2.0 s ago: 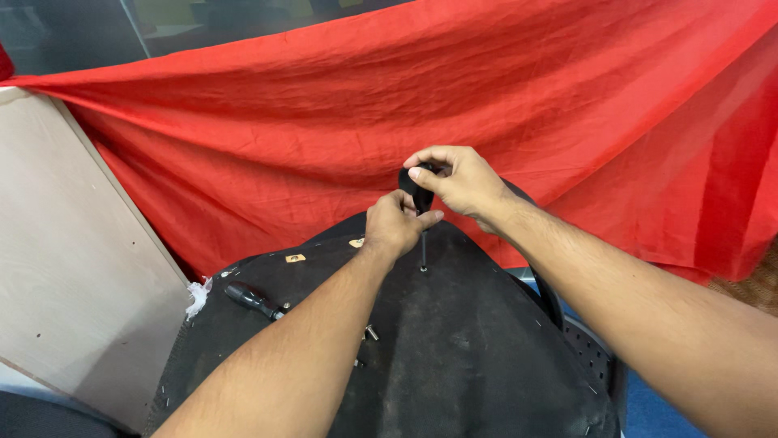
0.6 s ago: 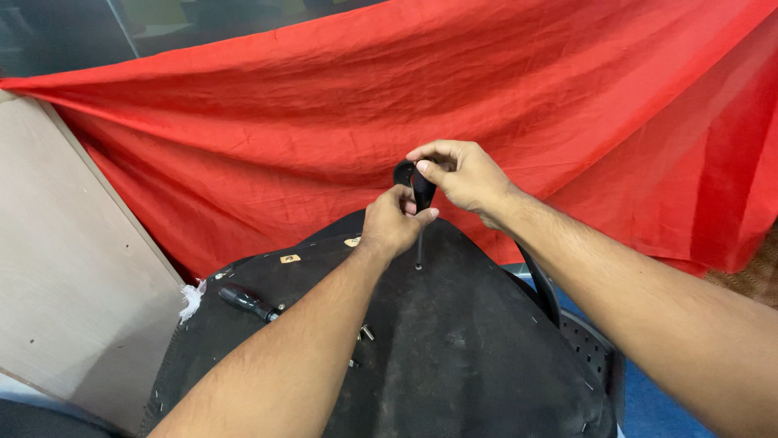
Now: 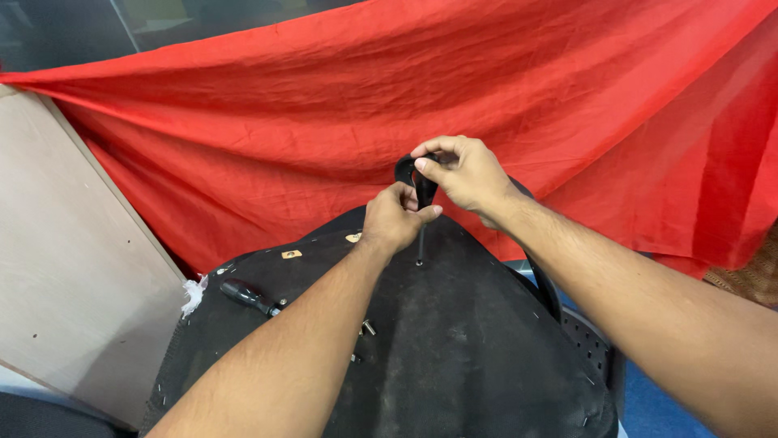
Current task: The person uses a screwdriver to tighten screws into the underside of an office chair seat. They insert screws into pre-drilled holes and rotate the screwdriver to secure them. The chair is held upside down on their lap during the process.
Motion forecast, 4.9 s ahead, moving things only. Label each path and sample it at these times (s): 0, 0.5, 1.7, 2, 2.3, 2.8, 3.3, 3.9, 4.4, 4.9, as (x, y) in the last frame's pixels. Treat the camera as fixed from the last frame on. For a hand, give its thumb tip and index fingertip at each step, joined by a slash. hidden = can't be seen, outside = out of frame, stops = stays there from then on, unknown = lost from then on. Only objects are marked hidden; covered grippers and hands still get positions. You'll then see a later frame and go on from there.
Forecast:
right hand: (418, 163)/(414, 157) (421, 164)/(411, 154) (419, 161)/(413, 155) (410, 164)/(409, 161) (414, 164)/(421, 159) (423, 160)/(422, 154) (426, 162)/(436, 150) (423, 161)/(426, 153) (424, 163)/(429, 160) (424, 162)/(430, 150)

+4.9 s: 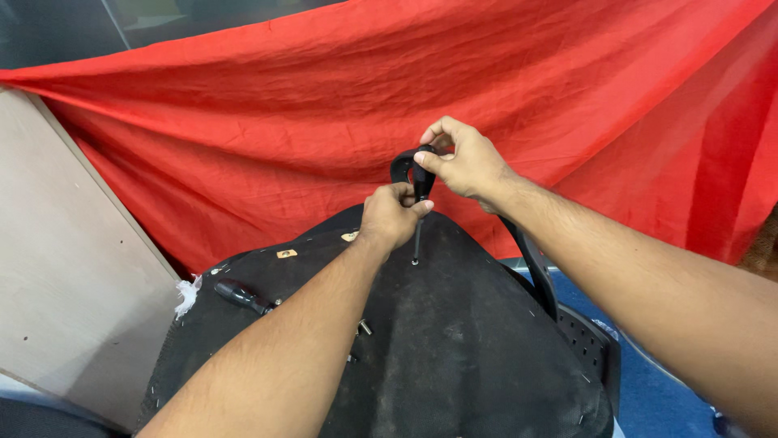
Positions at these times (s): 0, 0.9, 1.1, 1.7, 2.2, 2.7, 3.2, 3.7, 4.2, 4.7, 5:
left hand: (431, 206)/(421, 203) (434, 205)/(410, 203) (432, 204)/(413, 206) (433, 205)/(408, 206) (426, 201)/(411, 204) (425, 202)/(417, 192) (429, 202)/(416, 196) (430, 204)/(405, 202) (426, 202)/(410, 201) (428, 201)/(419, 192) (433, 204)/(415, 198)
right hand: (419, 158)/(425, 146) (417, 159)/(419, 150) (414, 158)/(414, 150) (407, 157)/(409, 150) (416, 157)/(408, 147) (421, 153)/(417, 142) (414, 155)/(408, 151) (411, 160)/(405, 152) (413, 158)/(402, 152) (425, 155)/(420, 146) (419, 153)/(425, 148)

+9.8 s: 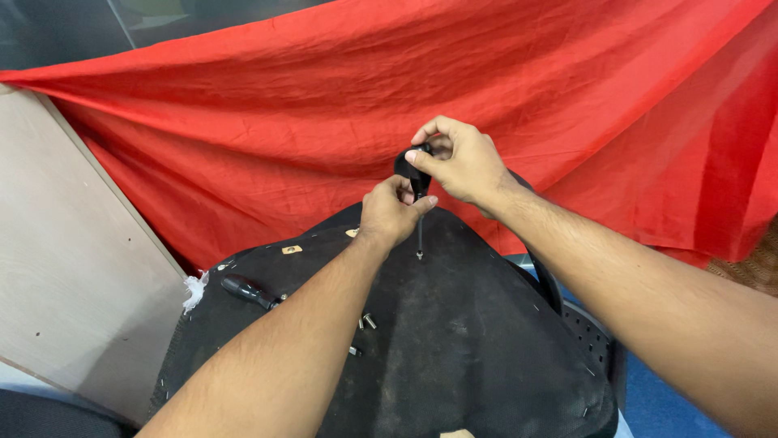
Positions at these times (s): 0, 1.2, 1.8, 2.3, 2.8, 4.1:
right hand: (413, 157)/(418, 147) (430, 150)/(431, 138) (430, 146)/(427, 137) (422, 148)/(428, 143) (420, 151)/(424, 143) (420, 158)/(422, 141)

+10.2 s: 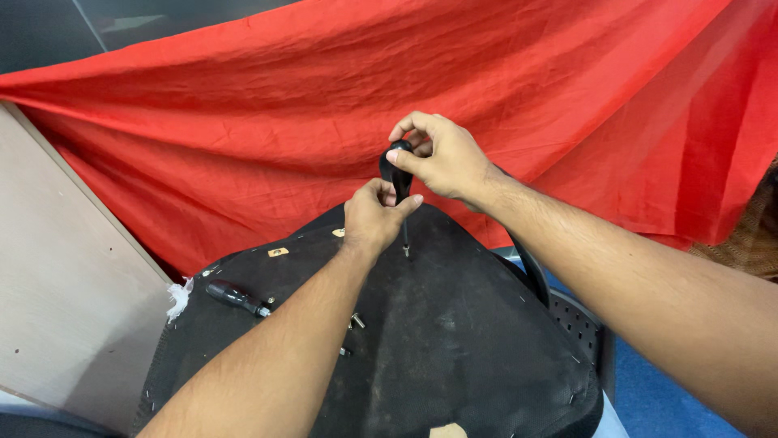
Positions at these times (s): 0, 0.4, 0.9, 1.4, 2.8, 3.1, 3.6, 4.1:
left hand: (420, 200)/(398, 203) (416, 200)/(395, 204) (420, 199)/(391, 204) (417, 196)/(390, 204) (413, 203)/(405, 183) stops
right hand: (392, 157)/(395, 142) (398, 156)/(384, 142) (389, 159)/(389, 143) (387, 155)/(383, 142) (404, 159)/(396, 131) (397, 153)/(393, 118) (405, 144)/(401, 122) (406, 144)/(397, 131)

